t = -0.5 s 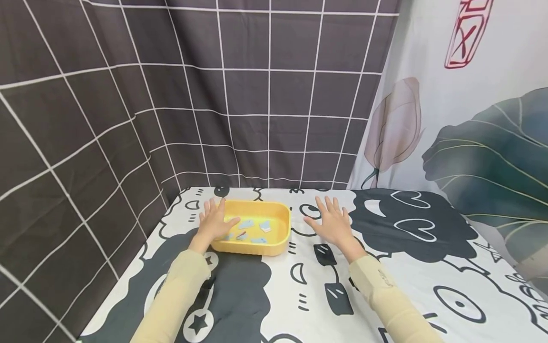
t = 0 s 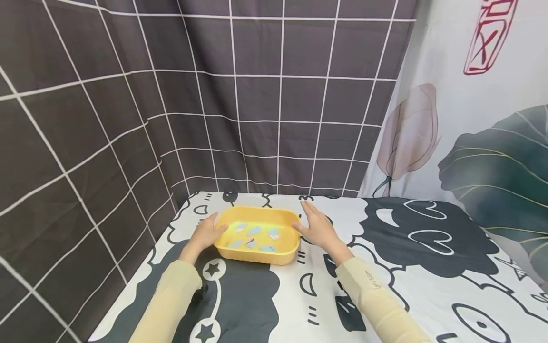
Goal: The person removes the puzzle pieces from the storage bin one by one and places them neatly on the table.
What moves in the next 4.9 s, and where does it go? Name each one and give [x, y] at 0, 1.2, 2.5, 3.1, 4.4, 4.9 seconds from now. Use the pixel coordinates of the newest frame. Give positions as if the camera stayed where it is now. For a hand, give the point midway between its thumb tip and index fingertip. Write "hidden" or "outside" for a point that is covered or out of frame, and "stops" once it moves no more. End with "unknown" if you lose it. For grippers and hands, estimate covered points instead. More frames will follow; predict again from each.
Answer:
light blue puzzle piece: [267, 249] [266, 248] [305, 218] [321, 238] [315, 255] [315, 255]
right hand: [300, 212] [273, 249] [309, 222] [324, 241] [316, 240] [287, 226]

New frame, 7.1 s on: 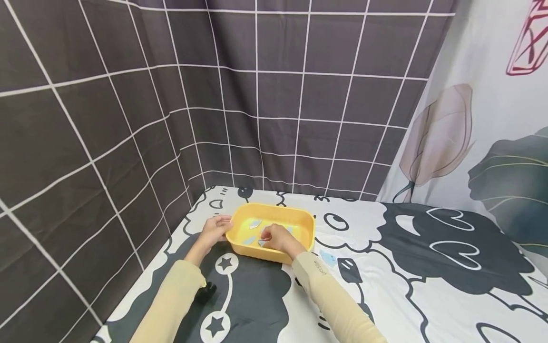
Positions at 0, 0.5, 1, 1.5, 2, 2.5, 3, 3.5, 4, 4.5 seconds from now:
blue puzzle piece with red mark: [263, 242] [277, 224] [302, 217] [332, 230] [342, 250] [343, 256] [345, 259] stops
right hand: [264, 245] [273, 226] [305, 219] [335, 234] [347, 254] [347, 261] [348, 264] [348, 260] [346, 243] [331, 228]

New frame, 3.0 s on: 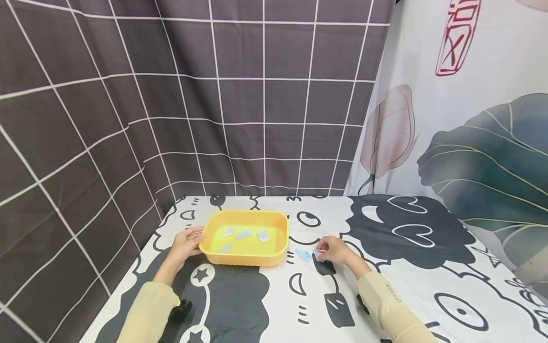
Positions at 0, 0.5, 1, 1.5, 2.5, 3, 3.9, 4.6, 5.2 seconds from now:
right hand: [321, 257] [321, 253] [318, 238] [303, 225] [256, 227] [239, 241] [232, 253] [229, 256] [231, 257]

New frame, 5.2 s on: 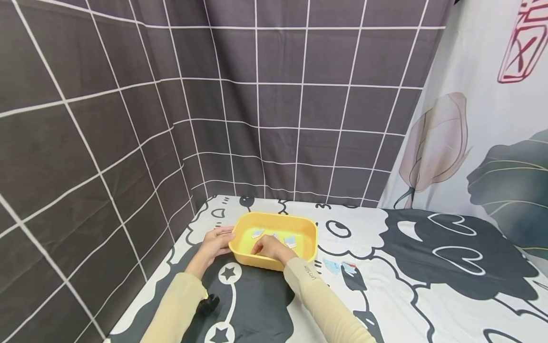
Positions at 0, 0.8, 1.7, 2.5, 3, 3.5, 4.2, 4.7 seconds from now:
elongated light blue puzzle piece: hidden [256, 252] [276, 235] [320, 232] [344, 242] [361, 260] [369, 269] [369, 271]
right hand: [258, 258] [263, 254] [285, 238] [332, 237] [355, 247] [374, 266] [383, 277] [379, 267]

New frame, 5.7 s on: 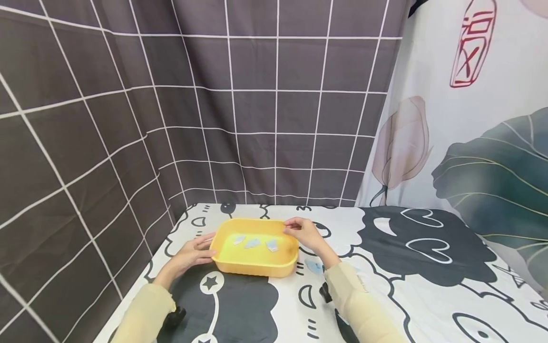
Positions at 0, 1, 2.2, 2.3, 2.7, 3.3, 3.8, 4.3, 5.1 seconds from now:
squarish light blue puzzle piece: [272, 245] [272, 248] [270, 246] [269, 246] [267, 241] [268, 233] [285, 232] [316, 236] [366, 258]
right hand: [288, 229] [269, 241] [274, 250] [275, 250] [268, 244] [269, 235] [286, 231] [318, 236] [369, 256]

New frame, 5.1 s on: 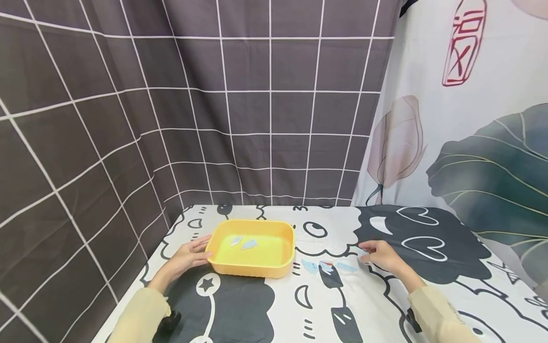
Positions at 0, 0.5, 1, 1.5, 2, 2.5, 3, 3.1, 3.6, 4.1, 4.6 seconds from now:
right hand: [365, 254] [366, 264] [365, 258] [347, 244] [303, 232] [271, 234] [252, 241] [252, 242] [248, 244] stops

